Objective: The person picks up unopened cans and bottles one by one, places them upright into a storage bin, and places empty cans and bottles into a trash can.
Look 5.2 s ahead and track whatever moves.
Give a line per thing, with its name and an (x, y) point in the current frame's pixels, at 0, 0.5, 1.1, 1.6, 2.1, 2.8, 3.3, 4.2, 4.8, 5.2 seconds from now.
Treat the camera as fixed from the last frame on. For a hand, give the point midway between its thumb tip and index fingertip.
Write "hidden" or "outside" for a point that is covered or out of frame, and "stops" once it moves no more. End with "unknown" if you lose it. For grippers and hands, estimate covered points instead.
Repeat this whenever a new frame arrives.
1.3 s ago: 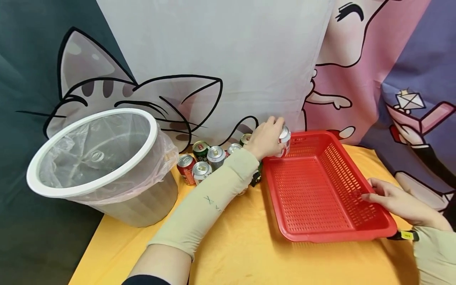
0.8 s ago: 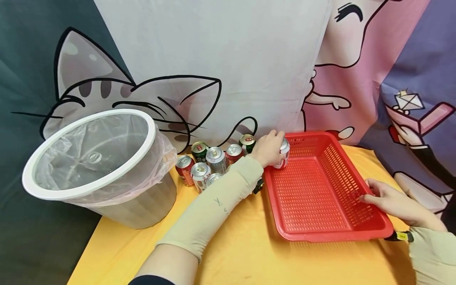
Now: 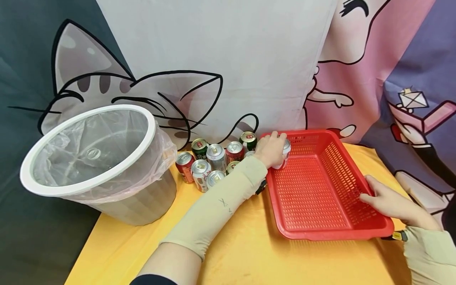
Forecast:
silver can with red lettering: (214, 179) (214, 179) (214, 179) (214, 179) (218, 189) (220, 193) (222, 199) (234, 192) (267, 162) (296, 156)
left hand: (285, 147) (283, 146) (260, 153) (229, 169) (224, 180) (225, 191) (228, 198) (237, 190) (268, 158) (298, 151)

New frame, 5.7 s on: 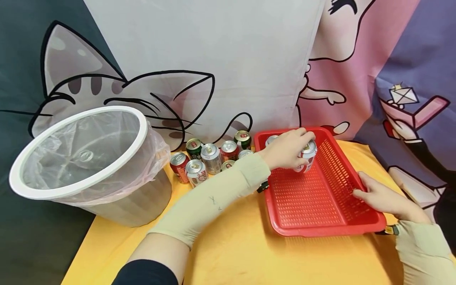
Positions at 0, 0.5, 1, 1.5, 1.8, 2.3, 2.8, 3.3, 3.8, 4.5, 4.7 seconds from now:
silver can with red lettering: (305, 157) (296, 151) (292, 150) (293, 152) (292, 152) (282, 149) stops
dark green and beige can: (228, 165) (228, 165) (228, 165) (228, 165) (228, 165) (228, 165) (228, 165) (228, 165) (228, 165) (223, 177) (222, 177)
left hand: (312, 152) (305, 144) (300, 143) (299, 145) (296, 145) (286, 141) (270, 142) (246, 153) (237, 167) (234, 172) (233, 174)

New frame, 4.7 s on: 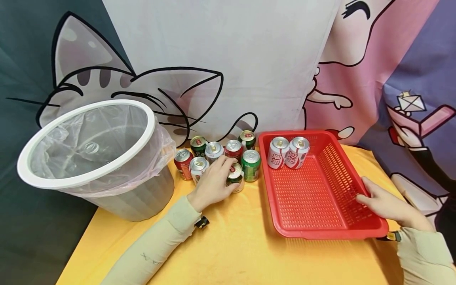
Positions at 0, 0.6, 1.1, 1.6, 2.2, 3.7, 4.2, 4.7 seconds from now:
dark green and beige can: (235, 176) (239, 173) (268, 160) (295, 158) (313, 166) (319, 154) stops
left hand: (238, 174) (242, 169) (269, 154) (298, 154) (319, 164) (321, 147) (317, 146) (325, 153)

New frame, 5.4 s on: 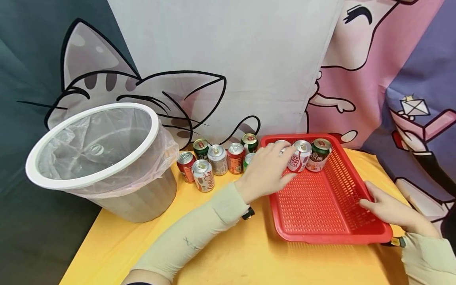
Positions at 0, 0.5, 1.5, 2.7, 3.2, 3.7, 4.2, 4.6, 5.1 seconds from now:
white can with red lettering: (204, 176) (204, 176) (206, 174) (204, 178) (208, 178) (232, 169) (269, 158) (285, 158) (289, 166)
left hand: (297, 161) (250, 164) (206, 166) (206, 177) (211, 177) (235, 168) (272, 156) (289, 157) (291, 162)

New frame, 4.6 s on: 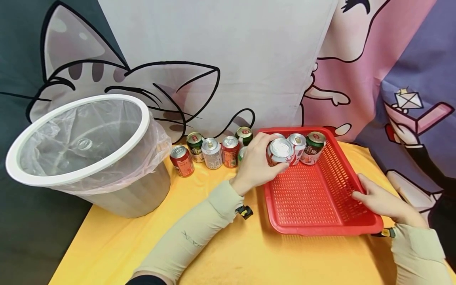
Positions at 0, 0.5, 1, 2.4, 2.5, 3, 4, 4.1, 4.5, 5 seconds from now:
white can with red lettering: (280, 153) (284, 160) (282, 163) (279, 166) stops
bright green can: (243, 156) (243, 156) (243, 156) (243, 156) (243, 156) (243, 156) (249, 160) (249, 160) (246, 164) (246, 169)
left hand: (285, 151) (286, 157) (283, 159) (268, 155) (264, 153) (254, 151) (252, 156) (251, 158) (249, 162) (248, 167)

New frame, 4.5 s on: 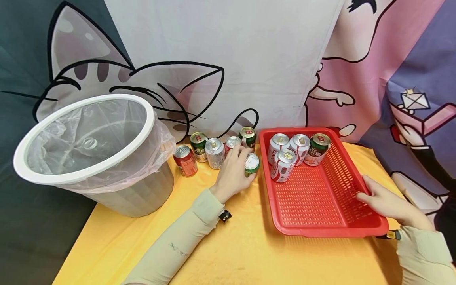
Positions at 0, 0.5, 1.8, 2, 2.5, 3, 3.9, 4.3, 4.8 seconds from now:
bright green can: (251, 165) (250, 169) (248, 171) (248, 170) (254, 162) (279, 156) (316, 165) (312, 171) (307, 170)
left hand: (253, 162) (251, 167) (250, 169) (250, 168) (255, 161) (281, 152) (317, 164) (313, 170) (307, 170)

